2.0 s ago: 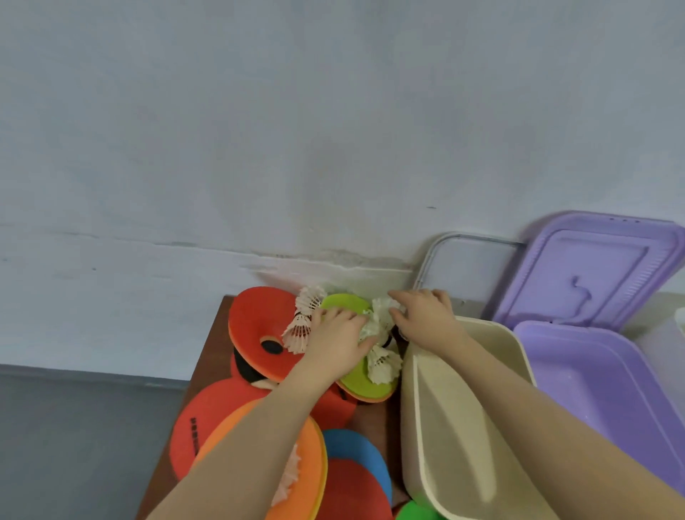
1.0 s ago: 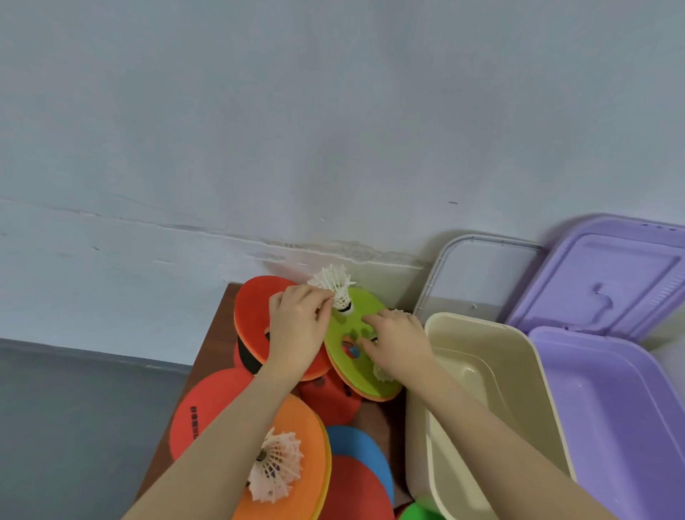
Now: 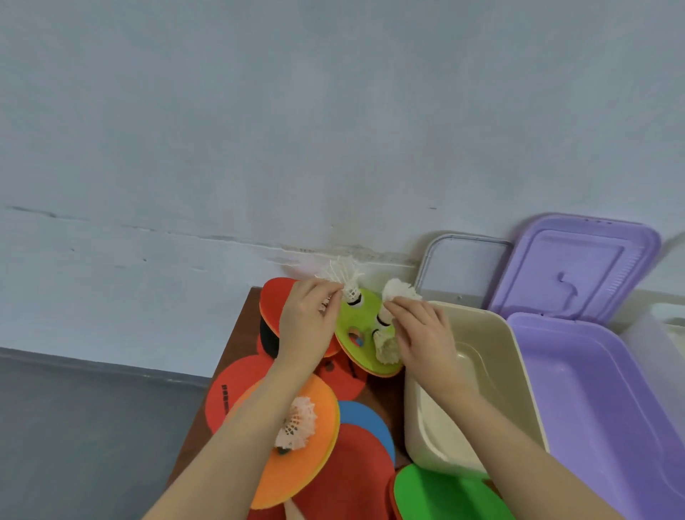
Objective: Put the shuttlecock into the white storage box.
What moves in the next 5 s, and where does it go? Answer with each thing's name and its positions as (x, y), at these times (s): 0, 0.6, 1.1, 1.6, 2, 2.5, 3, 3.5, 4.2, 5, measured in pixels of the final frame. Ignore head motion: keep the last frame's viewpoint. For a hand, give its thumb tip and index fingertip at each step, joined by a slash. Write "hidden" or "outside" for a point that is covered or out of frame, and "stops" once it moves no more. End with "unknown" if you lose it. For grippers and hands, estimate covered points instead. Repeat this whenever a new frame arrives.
white feather shuttlecock: (346, 279) (620, 331) outside outside hidden hidden hidden hidden hidden hidden
white feather shuttlecock: (395, 299) outside outside outside outside hidden hidden hidden hidden hidden
white feather shuttlecock: (318, 321) (318, 321) (318, 321) (318, 321) (318, 321) (318, 321) (318, 321) (318, 321) (318, 321) (300, 298)
white feather shuttlecock: (328, 291) (328, 291) (328, 291) (328, 291) (328, 291) (328, 291) (328, 291) (328, 291) (328, 291) (319, 272)
left hand: (337, 294)/(340, 288) (608, 348)/(608, 341) outside outside outside outside outside (511, 400)/(479, 365) (315, 308)/(314, 306) (301, 303)/(297, 289)
right hand: (398, 322)/(386, 304) (680, 389)/(681, 357) outside outside outside outside outside (569, 386)/(546, 365) (358, 291)/(354, 281) (331, 279)/(327, 259)

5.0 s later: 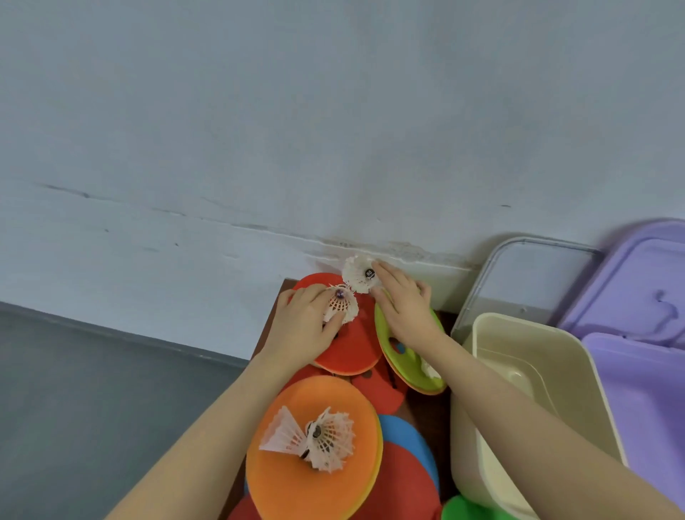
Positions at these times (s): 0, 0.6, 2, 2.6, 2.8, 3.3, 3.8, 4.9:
white feather shuttlecock: (340, 303) (530, 332) outside outside hidden hidden hidden hidden
white feather shuttlecock: (361, 272) (592, 350) outside hidden hidden hidden hidden hidden
white plastic shuttlecock: (285, 434) (285, 434) (285, 434) (285, 434) (285, 434) (285, 434) (285, 434) (369, 384)
white feather shuttlecock: (329, 439) (329, 439) (329, 439) (329, 439) (329, 439) (329, 439) (329, 439) (443, 416)
left hand: (343, 311)/(336, 291) (550, 367)/(498, 311) outside outside outside (605, 488)/(539, 427) (304, 451)/(292, 407) (377, 413)/(373, 404)
right hand: (376, 283)/(371, 259) (581, 382)/(621, 342) outside outside outside (679, 460)/(649, 434) (361, 463)/(355, 413) (443, 442)/(440, 389)

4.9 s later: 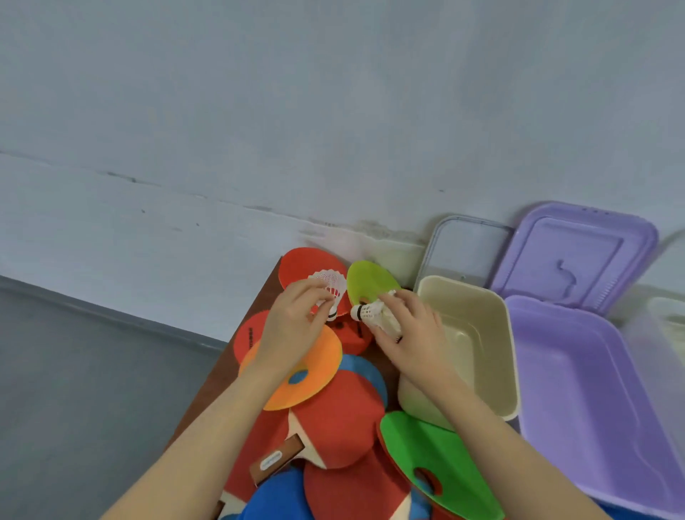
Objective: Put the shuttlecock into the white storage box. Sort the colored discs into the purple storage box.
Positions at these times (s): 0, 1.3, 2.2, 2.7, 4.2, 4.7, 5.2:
white plastic shuttlecock: (327, 289) outside outside stops
white feather shuttlecock: (378, 316) outside hidden hidden hidden hidden hidden
left hand: (329, 299)/(328, 300) outside outside outside outside outside outside
right hand: (374, 326)/(377, 299) outside outside outside outside outside outside

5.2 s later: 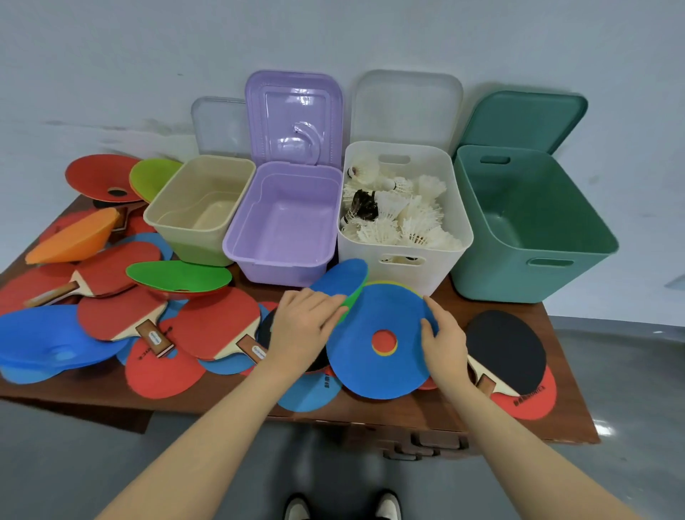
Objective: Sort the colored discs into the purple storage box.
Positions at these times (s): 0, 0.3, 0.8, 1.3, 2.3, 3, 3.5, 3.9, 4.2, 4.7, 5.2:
blue and yellow disc stack: (382, 341) (406, 352) (397, 392) (396, 392) hidden hidden hidden hidden hidden hidden hidden
blue and green disc stack: (337, 289) (372, 318) (381, 338) (368, 328) (288, 212) (263, 235) stops
green and red disc stack: (179, 278) (179, 278) (179, 278) (179, 278) (179, 278) (179, 278) (173, 280) (167, 289) (142, 307) (80, 319) (62, 330)
left hand: (343, 300)/(340, 296) (393, 349)/(392, 344) (356, 327)/(329, 293) (328, 322)/(318, 283) (256, 201)/(246, 180) (168, 224)/(178, 217) (140, 274)/(129, 250) (128, 286)/(127, 256) (94, 291)/(97, 258) (34, 291)/(44, 261) (12, 321)/(17, 291)
right hand: (425, 319)/(428, 295) (440, 320)/(427, 319) (432, 338)/(433, 314) (413, 328)/(418, 292) (317, 193)/(322, 180) (222, 221)/(234, 217) (199, 283)/(223, 275) (197, 296)/(201, 284) (177, 309)/(202, 285) (134, 305)/(157, 285) (105, 321)/(112, 298)

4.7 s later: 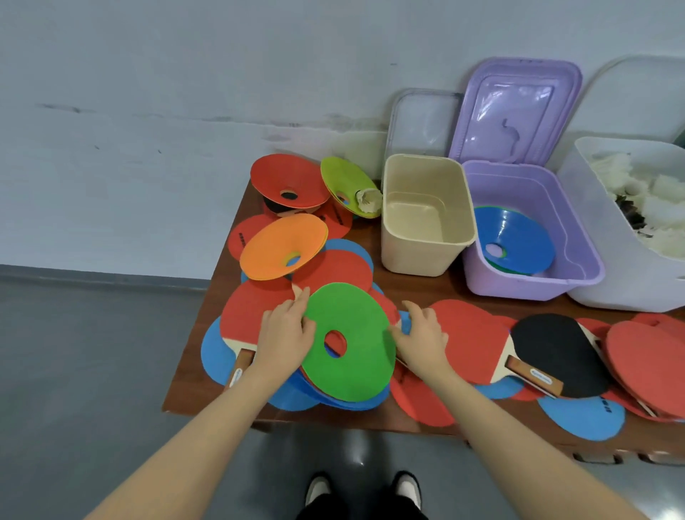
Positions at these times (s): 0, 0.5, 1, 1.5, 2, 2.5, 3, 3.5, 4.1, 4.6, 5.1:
green and red disc stack: (345, 342) (332, 355) (336, 378) (338, 383) (340, 403) (310, 428) (402, 311) (533, 204) (509, 239) stops
blue disc stack: (340, 399) (340, 399) (333, 429) (329, 435) (331, 456) (297, 494) (386, 316) (519, 210) (491, 237) stops
left hand: (306, 314)/(306, 281) (283, 346)/(272, 312) (286, 364)/(275, 333) (289, 374)/(281, 334) (293, 400)/(278, 360) (254, 429)/(242, 380) (345, 307)/(321, 260) (490, 207)/(480, 174) (469, 209)/(450, 201) (343, 214)/(335, 209) (261, 256)/(244, 237)
right hand: (392, 326)/(402, 302) (381, 346)/(374, 320) (389, 371)/(378, 351) (382, 387)/(379, 356) (388, 396)/(387, 359) (365, 428)/(367, 385) (466, 318)/(473, 269) (579, 203)/(586, 171) (520, 215)/(519, 201) (398, 198)/(392, 193) (315, 242)/(325, 225)

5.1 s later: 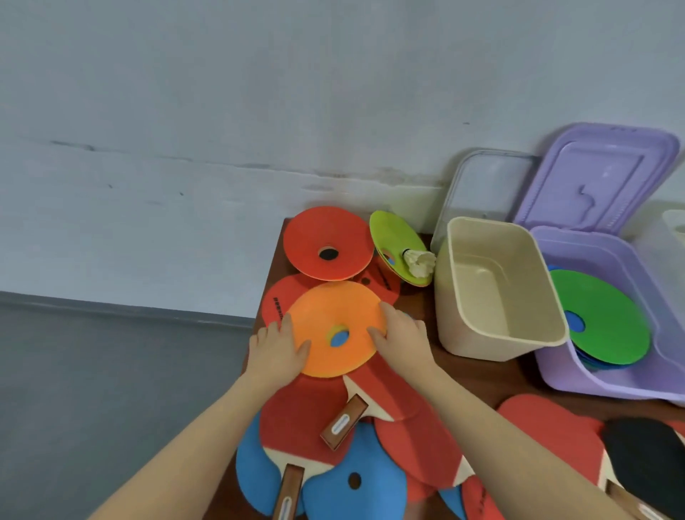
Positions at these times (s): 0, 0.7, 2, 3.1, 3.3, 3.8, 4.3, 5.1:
white feather shuttlecock: (418, 262) (418, 262) (418, 262) (418, 262) (418, 262) (419, 239) (395, 227) (387, 231)
orange disc stack: (337, 328) (345, 320) (592, 305) stops
red disc stack: (327, 243) (327, 243) (327, 243) (328, 246) (329, 248) (336, 267) (332, 282) (327, 302)
lime green disc stack: (399, 248) (399, 248) (399, 248) (399, 248) (395, 234) (382, 241) (374, 247) (328, 297)
left hand: (307, 337)/(286, 310) (310, 317)/(292, 282) (556, 272)/(550, 246) (306, 255)/(283, 229) (303, 254)/(281, 228) (308, 260)/(302, 227) (296, 285)/(289, 249) (296, 292)/(271, 269)
right hand: (373, 324)/(382, 300) (391, 311)/(390, 281) (609, 300)/(611, 279) (373, 256)/(381, 238) (381, 255)/(377, 247) (395, 251)/(387, 241) (399, 253)/(386, 241) (365, 286)/(380, 269)

